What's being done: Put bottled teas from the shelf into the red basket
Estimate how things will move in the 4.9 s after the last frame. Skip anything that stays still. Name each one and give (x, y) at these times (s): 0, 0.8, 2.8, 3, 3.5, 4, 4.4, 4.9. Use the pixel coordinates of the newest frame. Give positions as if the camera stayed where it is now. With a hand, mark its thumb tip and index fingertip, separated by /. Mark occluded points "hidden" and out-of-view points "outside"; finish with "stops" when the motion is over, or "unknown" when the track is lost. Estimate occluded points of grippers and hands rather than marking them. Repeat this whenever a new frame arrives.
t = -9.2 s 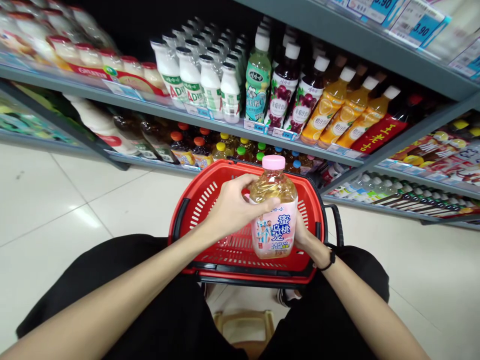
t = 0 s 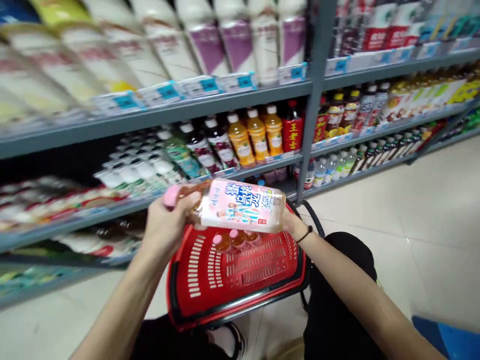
pink-capped peach oolong tea bottle: (233, 205) (216, 238) (236, 226) (236, 228) (220, 223) (224, 228) (224, 219) (215, 231)
left hand: (207, 191)/(201, 191) (190, 212)/(208, 213) (252, 279)/(210, 213) (252, 279)/(210, 214) (223, 265)/(210, 204) (209, 226)/(225, 213) (185, 214)/(222, 206) (190, 212)/(218, 212)
right hand: (261, 194)/(248, 205) (224, 223)/(218, 231) (243, 203)/(231, 221) (243, 202)/(230, 219) (240, 202)/(221, 223) (233, 214)/(221, 221) (230, 211)/(225, 206) (237, 208)/(228, 210)

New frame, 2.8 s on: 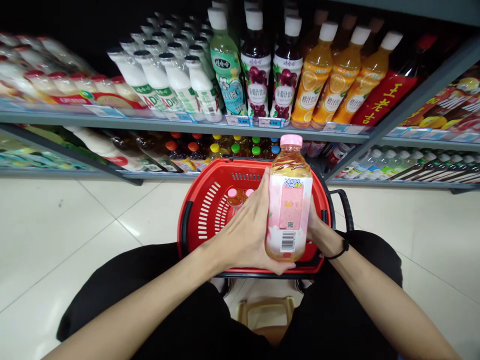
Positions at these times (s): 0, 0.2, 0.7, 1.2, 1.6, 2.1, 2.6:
pink-capped peach oolong tea bottle: (289, 202) (287, 203) (269, 189) (268, 196) (272, 185) (257, 196) (254, 196)
left hand: (294, 272)/(270, 174) (294, 272)/(268, 175) (273, 248)/(262, 159) (263, 192)/(269, 177) (237, 162)/(271, 167) (237, 161)/(263, 173) unknown
right hand: (301, 175)/(277, 190) (301, 173)/(276, 188) (300, 172)/(264, 188) (281, 182)/(263, 185) (287, 180)/(273, 169) (293, 179)/(274, 174) (276, 186)/(241, 231)

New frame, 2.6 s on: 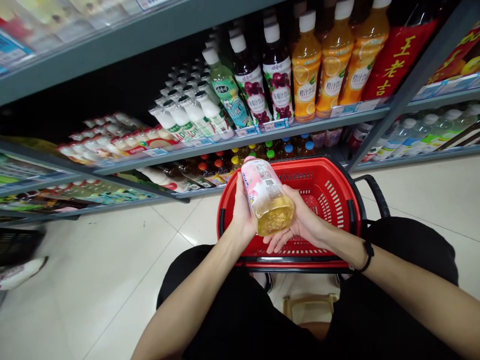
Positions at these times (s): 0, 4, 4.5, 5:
pink-capped peach oolong tea bottle: (266, 195) (311, 204) (334, 225) (291, 207)

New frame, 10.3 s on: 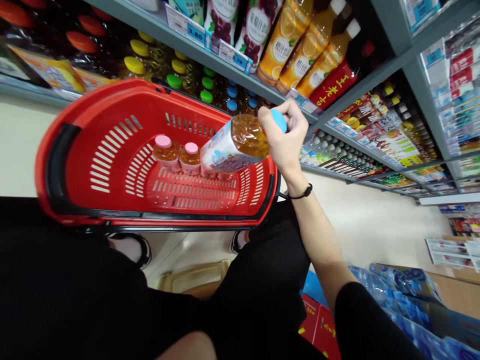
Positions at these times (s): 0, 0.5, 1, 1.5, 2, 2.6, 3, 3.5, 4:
blue-capped jasmine tea bottle: (239, 143) (237, 157) (250, 159) (241, 150) (231, 147) (200, 132) (206, 139) (201, 132) (212, 143)
right hand: (259, 102)/(273, 123) (241, 125)/(262, 138) (254, 128)/(273, 143) (246, 124)/(259, 136) (260, 114)/(255, 128) (217, 128)/(193, 132) (220, 127)/(196, 138) unknown

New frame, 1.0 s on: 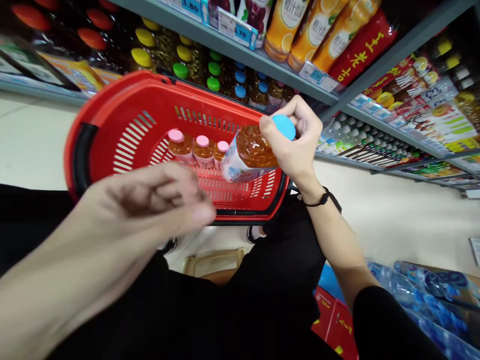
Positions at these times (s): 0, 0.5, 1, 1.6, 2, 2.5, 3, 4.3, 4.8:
blue-capped jasmine tea bottle: (253, 151) (243, 140) (233, 137) (197, 121) (202, 129) (186, 119) (208, 133) (223, 135) (221, 144)
left hand: (214, 191)/(200, 185) (209, 113)/(208, 118) (241, 166)/(234, 130) (175, 71)/(187, 94) (204, 127)/(183, 78) (209, 151)/(176, 79) (212, 152)/(179, 76) (201, 125)/(211, 109) (201, 120)/(211, 120)
right hand: (255, 111)/(281, 131) (247, 107)/(264, 122) (264, 92)/(260, 112) (219, 116)/(192, 122) (219, 113)/(196, 129) unknown

